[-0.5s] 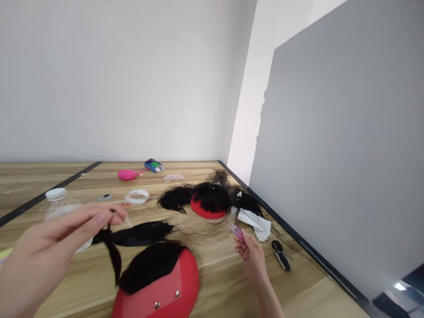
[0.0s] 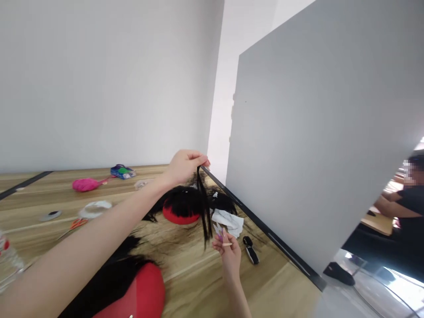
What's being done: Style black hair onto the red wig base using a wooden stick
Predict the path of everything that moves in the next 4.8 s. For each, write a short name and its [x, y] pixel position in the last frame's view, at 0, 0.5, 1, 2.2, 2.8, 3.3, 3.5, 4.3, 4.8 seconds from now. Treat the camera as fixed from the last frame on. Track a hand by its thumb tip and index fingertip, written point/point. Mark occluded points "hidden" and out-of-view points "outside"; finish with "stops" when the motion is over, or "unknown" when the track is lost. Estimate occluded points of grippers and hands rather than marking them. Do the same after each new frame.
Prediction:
thin lock of black hair: [204, 205] [204, 208] [209, 218] [211, 228] [217, 229] [215, 229] [212, 224] [208, 228] [213, 232]
wooden stick: [224, 245] [235, 242] [229, 244] [226, 254] [226, 239] [229, 250] [224, 249] [212, 257] [213, 256]
small pink thread snips: [219, 233] [235, 234] [227, 236] [214, 239] [221, 238] [218, 238] [215, 238] [208, 242] [209, 241]
left hand: [208, 158]/[208, 167] [216, 185]/[216, 183] [222, 201]/[224, 200] [221, 207]/[222, 206] [217, 221]/[214, 226] [213, 222]/[211, 224] [208, 212]/[208, 215] [210, 219]/[209, 221] [215, 224]/[213, 226]
right hand: [224, 233]/[222, 234] [229, 231]/[233, 226] [222, 232]/[225, 228] [211, 242]/[212, 236] [223, 237]/[222, 233] [216, 238]/[218, 235] [213, 238]/[215, 236] [205, 246]/[207, 238] [203, 244]/[208, 239]

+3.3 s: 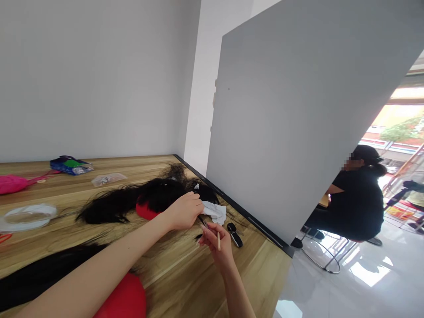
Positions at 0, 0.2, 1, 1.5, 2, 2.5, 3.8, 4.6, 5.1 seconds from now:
thin lock of black hair: [201, 221] [198, 216] [194, 221] [200, 225] [195, 214] [190, 211] [196, 218] stops
wooden stick: [219, 240] [213, 240] [200, 251] [201, 250] [199, 249] [219, 238] [201, 240] [205, 237] [200, 242]
small pink thread snips: [206, 230] [203, 230] [195, 236] [196, 234] [200, 241] [211, 235] [198, 232] stops
left hand: [199, 214]/[197, 216] [193, 204]/[193, 208] [196, 211]/[194, 214] [202, 216]/[200, 218] [191, 198]/[192, 201] [186, 195]/[188, 198] [197, 203]/[196, 205] [197, 204]/[194, 207] [194, 203]/[193, 206]
right hand: [205, 230]/[206, 226] [201, 231]/[202, 228] [191, 241]/[193, 232] [190, 239]/[194, 232] [194, 246]/[196, 242] [208, 234]/[210, 231] [195, 232]/[198, 228] [199, 229]/[201, 226] [197, 231]/[197, 230]

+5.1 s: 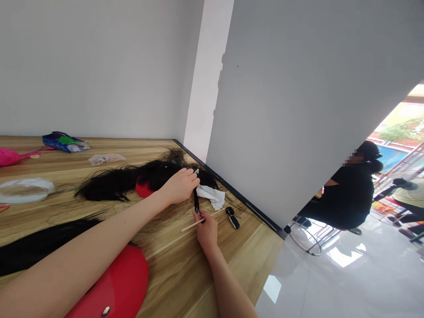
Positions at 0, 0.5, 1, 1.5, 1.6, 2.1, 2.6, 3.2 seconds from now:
thin lock of black hair: [196, 200] [194, 189] [191, 196] [195, 201] [196, 200] [192, 196] [194, 197] [194, 193]

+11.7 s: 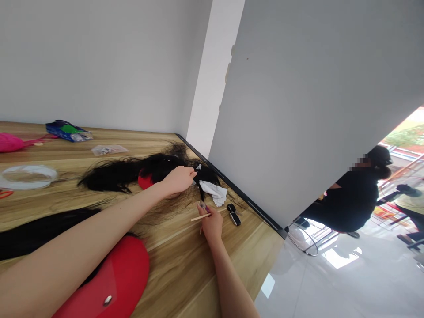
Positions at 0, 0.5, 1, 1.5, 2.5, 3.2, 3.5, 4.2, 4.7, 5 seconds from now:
wooden stick: [207, 215] [211, 214] [211, 214] [211, 214] [211, 213] [212, 213] [211, 213] [217, 213] [214, 212] [202, 220]
small pink thread snips: [204, 208] [207, 208] [207, 207] [208, 207] [208, 206] [211, 206] [209, 207] [216, 207] [212, 203] [201, 205]
right hand: [200, 206]/[200, 207] [203, 205]/[206, 203] [204, 204]/[207, 202] [204, 204]/[207, 202] [203, 204]/[205, 202] [206, 202]/[204, 205] [204, 203]/[203, 207] [211, 202]/[215, 203] [208, 201]/[211, 198] [198, 206]/[202, 198]

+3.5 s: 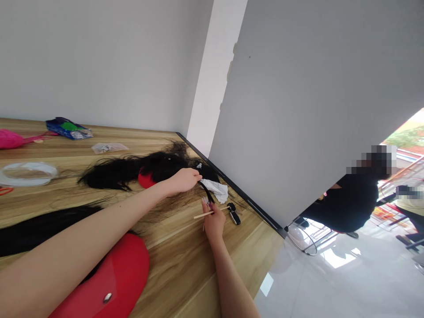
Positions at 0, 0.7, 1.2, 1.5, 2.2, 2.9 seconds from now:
thin lock of black hair: [206, 190] [197, 191] [194, 189] [195, 193] [197, 194] [198, 193]
wooden stick: [211, 212] [217, 212] [215, 211] [202, 219] [197, 220] [197, 220]
small pink thread snips: [209, 206] [216, 206] [212, 202] [201, 204] [195, 210] [195, 211]
left hand: [203, 183]/[201, 178] [197, 182]/[196, 176] [197, 182]/[193, 180] [200, 186]/[194, 188] [204, 182]/[197, 189] [202, 182]/[199, 177]
right hand: [204, 202]/[203, 206] [211, 201]/[215, 202] [208, 200]/[212, 197] [198, 204]/[202, 197] [190, 209]/[192, 203] [189, 210]/[190, 211]

